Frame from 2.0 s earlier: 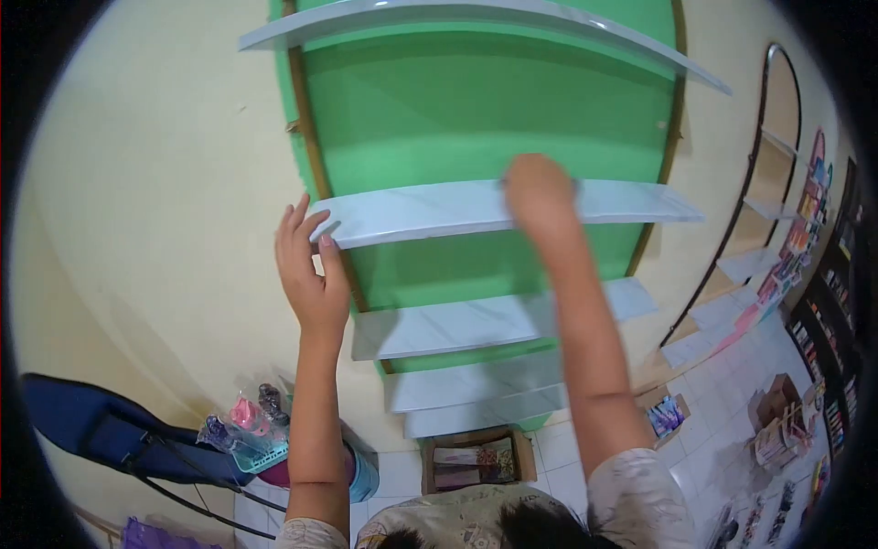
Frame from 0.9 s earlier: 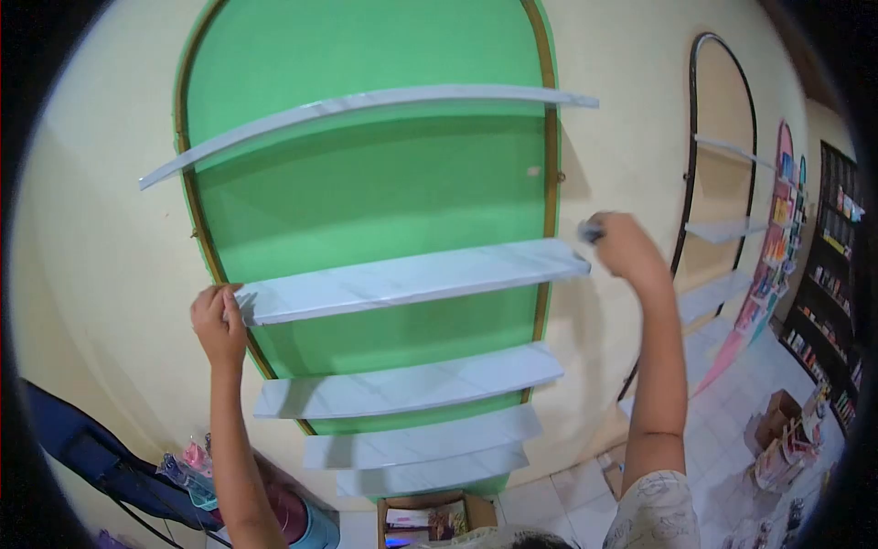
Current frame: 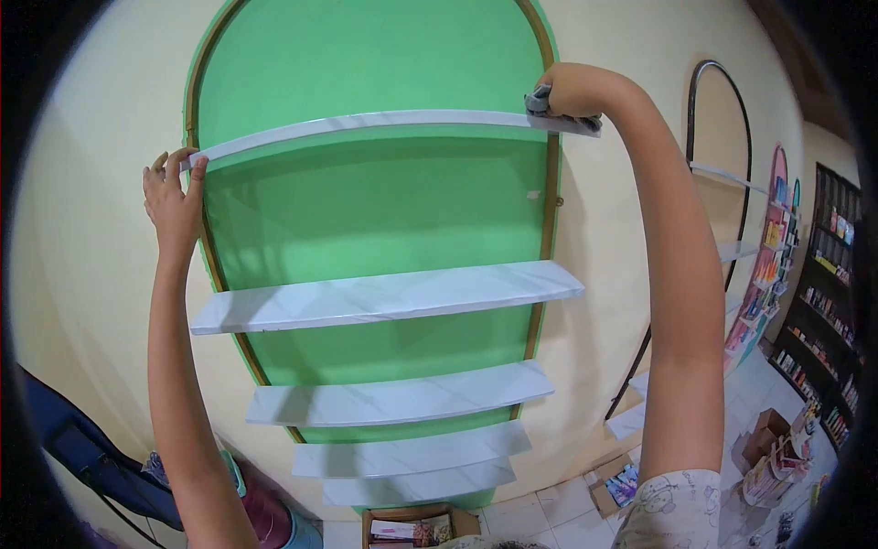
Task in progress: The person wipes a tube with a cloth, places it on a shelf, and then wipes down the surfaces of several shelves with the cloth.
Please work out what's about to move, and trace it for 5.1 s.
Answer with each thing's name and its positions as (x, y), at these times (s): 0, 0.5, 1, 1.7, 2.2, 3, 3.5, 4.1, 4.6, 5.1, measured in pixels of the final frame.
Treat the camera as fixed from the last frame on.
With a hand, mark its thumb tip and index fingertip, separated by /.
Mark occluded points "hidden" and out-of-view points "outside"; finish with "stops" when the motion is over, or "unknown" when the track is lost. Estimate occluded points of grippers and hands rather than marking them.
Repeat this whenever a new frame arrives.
grey cleaning cloth: (543, 103) (427, 96) (410, 97) (172, 149) (247, 130) (200, 141) (312, 114) (569, 109) (559, 126) (560, 140)
left hand: (200, 160)/(187, 148) (187, 164)/(154, 161) (171, 169)/(171, 167) (155, 181)/(167, 168) (160, 180)/(171, 166) (156, 180)/(168, 169) (158, 178)/(155, 163) (199, 149)/(197, 129) (227, 135)/(234, 131) (226, 134)/(233, 123)
right hand: (566, 105)/(547, 108) (451, 89)/(445, 98) (415, 86)/(416, 94) (176, 150)/(183, 153) (234, 125)/(249, 129) (207, 145)/(211, 144) (315, 117)/(327, 119) (552, 80)/(567, 114) (534, 129)/(552, 103) (567, 154)/(561, 113)

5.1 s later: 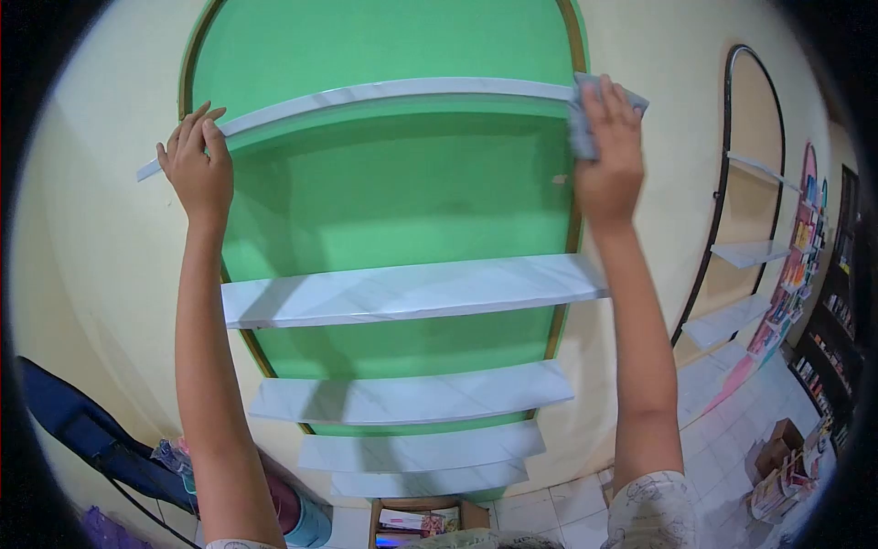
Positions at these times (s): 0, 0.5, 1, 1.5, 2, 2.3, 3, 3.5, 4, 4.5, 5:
grey cleaning cloth: (593, 117) (458, 98) (234, 140) (130, 194) (322, 332) (255, 334) (562, 305) (611, 370) (650, 458) (648, 428) (646, 430)
left hand: (209, 123)/(219, 109) (138, 161)/(136, 144) (129, 175)/(154, 151) (103, 205)/(146, 176) (180, 310)/(197, 284) (190, 307)/(201, 283) (203, 329)/(195, 316) (525, 427)/(519, 400) (611, 449)/(621, 437) (632, 446)/(617, 444) (623, 443)/(619, 442)
right hand: (600, 134)/(593, 84) (463, 111)/(449, 59) (246, 155)/(221, 113) (132, 216)/(116, 195) (318, 342)/(305, 312) (266, 358)/(240, 332) (545, 313)/(560, 285) (617, 378)/(611, 352) (653, 462)/(650, 459) (656, 427)/(651, 421) (651, 430)/(642, 425)

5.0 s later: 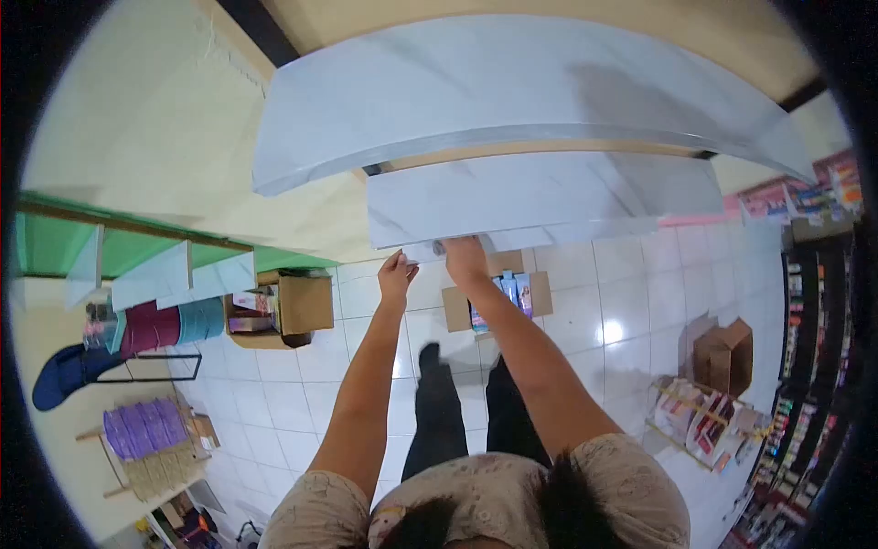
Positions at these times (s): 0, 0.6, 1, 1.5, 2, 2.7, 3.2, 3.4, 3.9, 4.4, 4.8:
grey cleaning cloth: (442, 247) (423, 243) (433, 234) (540, 219) (542, 225) (553, 223) (645, 232) (644, 219) (649, 224) (631, 222) (604, 224)
left hand: (402, 254)/(405, 248) (404, 253)/(408, 247) (405, 254)/(408, 248) (401, 253)/(396, 239) (448, 244)/(428, 226) (444, 243)/(426, 220) unknown
right hand: (448, 252)/(439, 233) (428, 247)/(415, 228) (437, 246)/(422, 222) (534, 231)/(527, 209) (544, 235)/(534, 214) (556, 235)/(545, 214) (641, 248)/(640, 224) (643, 229)/(639, 208) (649, 235)/(644, 215) (625, 234)/(625, 213) (594, 230)/(600, 209)

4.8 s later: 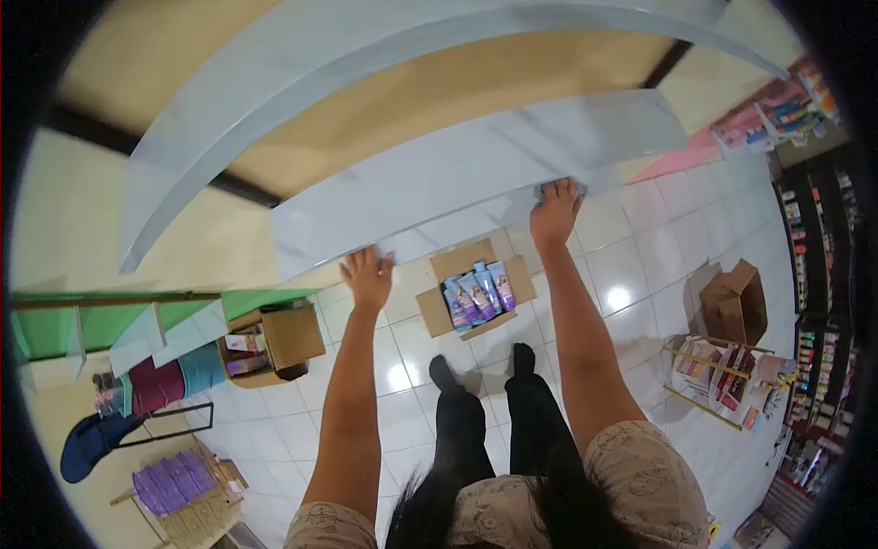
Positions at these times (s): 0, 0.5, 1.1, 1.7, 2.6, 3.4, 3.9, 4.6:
grey cleaning cloth: (556, 192) (358, 276) (513, 161) (511, 141) (278, 254) (526, 135) (554, 136) (794, 109)
left hand: (391, 256)/(367, 241) (319, 285)/(333, 271) (307, 279)/(271, 237) (311, 276)/(279, 238) (305, 280)/(293, 259) (343, 207)/(333, 177) (334, 211)/(337, 177) unknown
right hand: (546, 202)/(548, 177) (362, 284)/(342, 269) (503, 190)/(501, 143) (503, 163)/(503, 122) (291, 282)/(263, 261) (532, 159)/(506, 130) (554, 165)/(527, 134) (799, 110)/(793, 94)

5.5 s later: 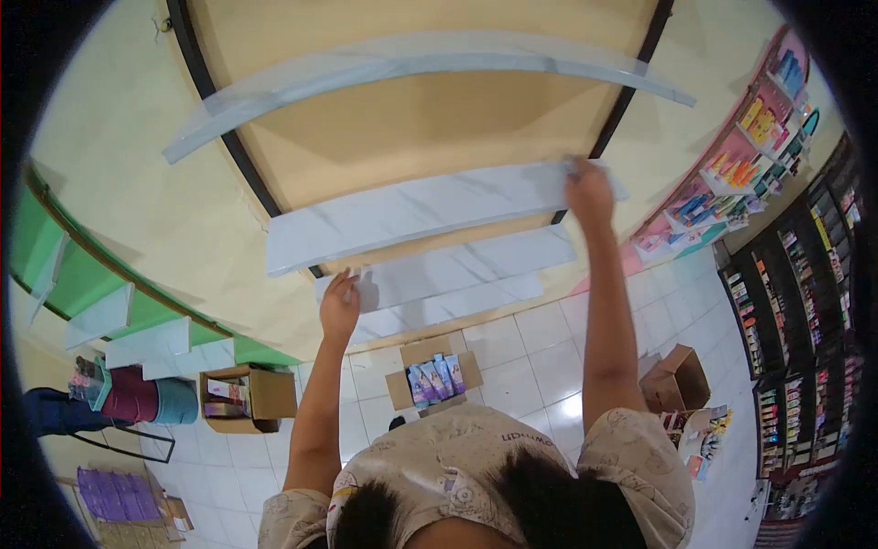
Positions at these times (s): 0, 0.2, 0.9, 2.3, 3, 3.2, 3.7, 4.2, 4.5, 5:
grey cleaning cloth: (578, 170) (522, 198) (560, 184) (385, 214) (411, 199) (323, 221) (290, 253) (434, 207) (405, 204) (594, 164)
left hand: (348, 288)/(350, 274) (253, 284)/(256, 269) (250, 245)/(258, 217) (255, 246)/(254, 218) (270, 274)/(267, 249) (276, 263)/(270, 237) (264, 273)/(263, 234) (262, 258)/(272, 242) (308, 217)/(312, 218) (340, 199)/(337, 200)
right hand: (573, 178)/(574, 159) (523, 219)/(515, 191) (559, 192)/(555, 170) (396, 234)/(381, 212) (423, 217)/(413, 190) (332, 236)/(327, 220) (294, 273)/(282, 246) (447, 230)/(436, 206) (405, 219)/(402, 202) (590, 167)/(595, 171)

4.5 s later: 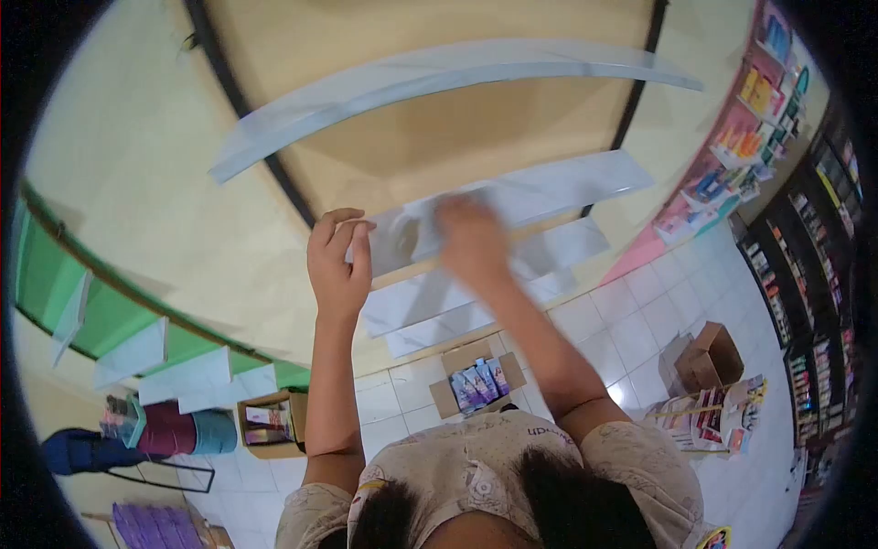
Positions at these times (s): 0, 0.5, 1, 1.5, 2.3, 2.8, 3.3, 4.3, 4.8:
grey cleaning cloth: (453, 211) (617, 155) (597, 161) (630, 173) (616, 157) (621, 169) (605, 186) (547, 172) (381, 234)
left hand: (365, 231)/(368, 233) (390, 211)/(386, 213) (387, 212)/(386, 214) (384, 211)/(383, 214) (379, 213)/(377, 214) (320, 262)/(302, 241) (313, 269)/(316, 243) (308, 285)/(312, 240) (314, 295)/(307, 245)
right hand: (455, 226)/(449, 210) (614, 159)/(619, 161) (593, 160)/(600, 161) (630, 175)/(632, 164) (620, 167)/(614, 148) (630, 182)/(618, 160) (615, 197)/(602, 174) (558, 184)/(543, 163) (415, 246)/(379, 221)

